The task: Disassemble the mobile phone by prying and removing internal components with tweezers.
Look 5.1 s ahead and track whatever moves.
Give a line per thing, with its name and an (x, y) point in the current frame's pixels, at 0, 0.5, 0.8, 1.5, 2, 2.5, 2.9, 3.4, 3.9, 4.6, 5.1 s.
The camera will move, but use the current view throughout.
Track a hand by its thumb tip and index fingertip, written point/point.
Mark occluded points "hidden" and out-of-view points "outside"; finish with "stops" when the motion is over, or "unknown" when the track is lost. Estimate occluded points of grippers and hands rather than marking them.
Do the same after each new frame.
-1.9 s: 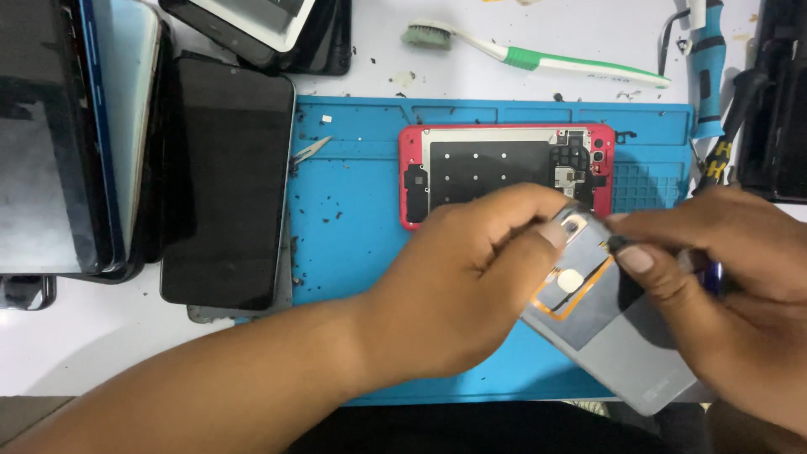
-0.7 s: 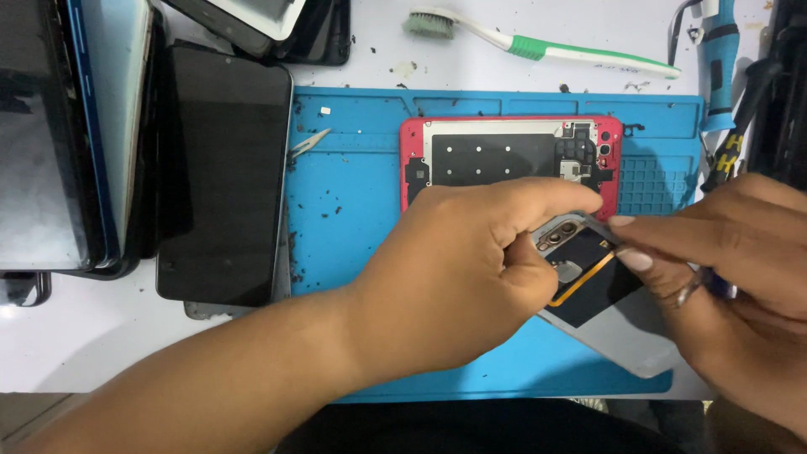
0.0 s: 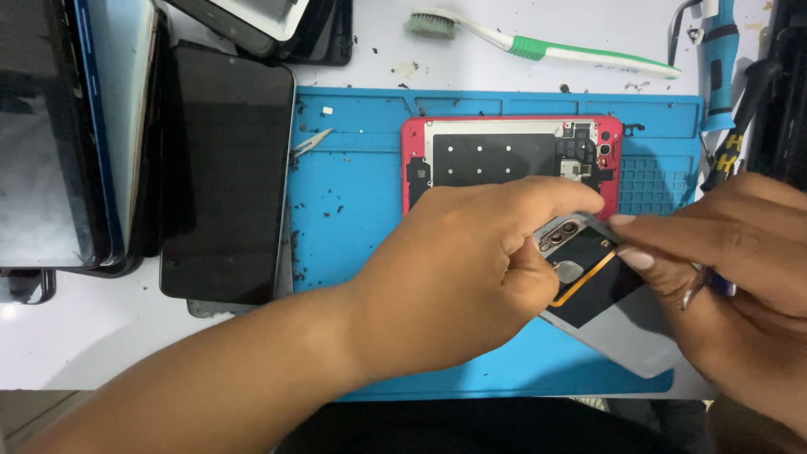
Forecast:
grey phone back cover: (610, 293) (620, 280) (631, 286) (640, 274) (640, 272) (640, 272) (639, 271) (642, 269) (644, 243) (640, 235) (638, 231)
curved metal tweezers: (697, 282) (684, 270) (677, 283) (684, 294) (674, 286) (679, 289) (692, 262) (675, 281) (720, 295) (676, 321) (669, 325)
left hand: (514, 264)/(590, 213) (513, 267)/(598, 187) (572, 269)/(617, 264) (584, 276)/(639, 251) (580, 272)/(628, 253) (589, 277)/(628, 263) (579, 275)/(630, 245) (577, 274)/(620, 256) (566, 278)/(582, 223) (599, 281)/(629, 195) (590, 291)/(642, 243)
right hand: (626, 253)/(609, 222) (646, 216)/(618, 205) (647, 233)/(627, 198) (642, 295)/(678, 296) (628, 263)/(646, 259) (632, 275)/(634, 267) (637, 235)/(632, 242) (624, 254)/(645, 255) (693, 292)/(704, 295) (608, 281)/(612, 282) (598, 295)/(619, 287)

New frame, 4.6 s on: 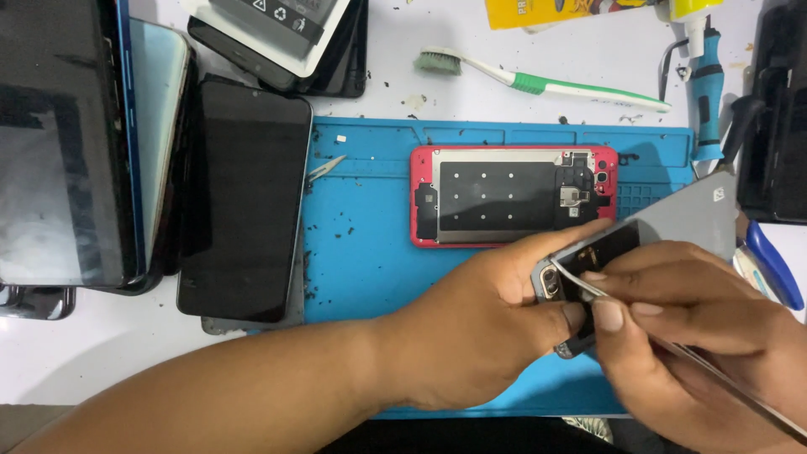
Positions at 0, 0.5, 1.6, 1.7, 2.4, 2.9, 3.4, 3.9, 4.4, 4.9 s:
grey phone back cover: (638, 262) (635, 260) (628, 286) (626, 286) (630, 295) (617, 299) (632, 308) stops
curved metal tweezers: (675, 346) (667, 349) (697, 312) (691, 314) (679, 323) (657, 312) (706, 312) (656, 325) stops
left hand: (600, 306)/(627, 224) (592, 316)/(640, 271) (563, 289)/(604, 234) (565, 292)/(602, 233) (581, 304)/(630, 245) (560, 309)/(604, 247) (584, 318)/(638, 249) (580, 316)/(621, 246) (577, 315)/(628, 260) (583, 323)/(622, 242)
right hand: (609, 306)/(612, 307) (600, 318)/(620, 313) (641, 299)/(662, 304) (637, 302)/(647, 307) (657, 340)/(684, 330) (615, 324)/(630, 314) (679, 305)/(714, 306) (603, 337)/(631, 326) (602, 333)/(616, 315) (614, 321)/(641, 315)

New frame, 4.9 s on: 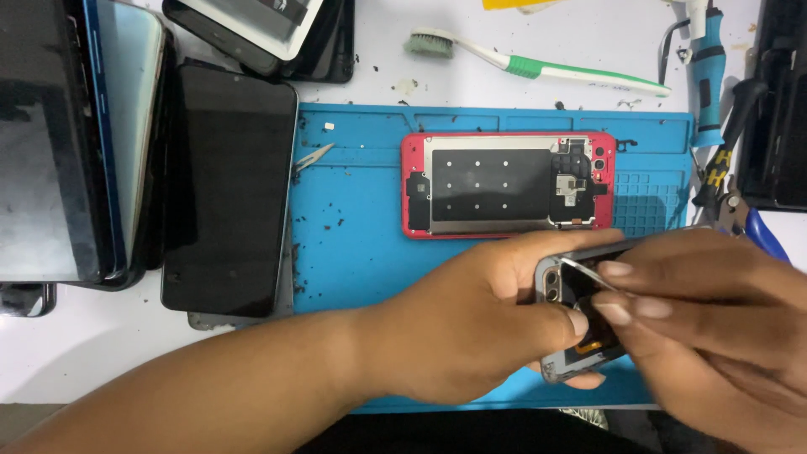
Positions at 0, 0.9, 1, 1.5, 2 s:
left hand: (581, 317)/(622, 232) (575, 311)/(612, 235) stops
right hand: (613, 314)/(641, 308) (619, 319)/(644, 312) (616, 327)/(635, 321) (609, 313)/(639, 310) (612, 326)/(626, 316)

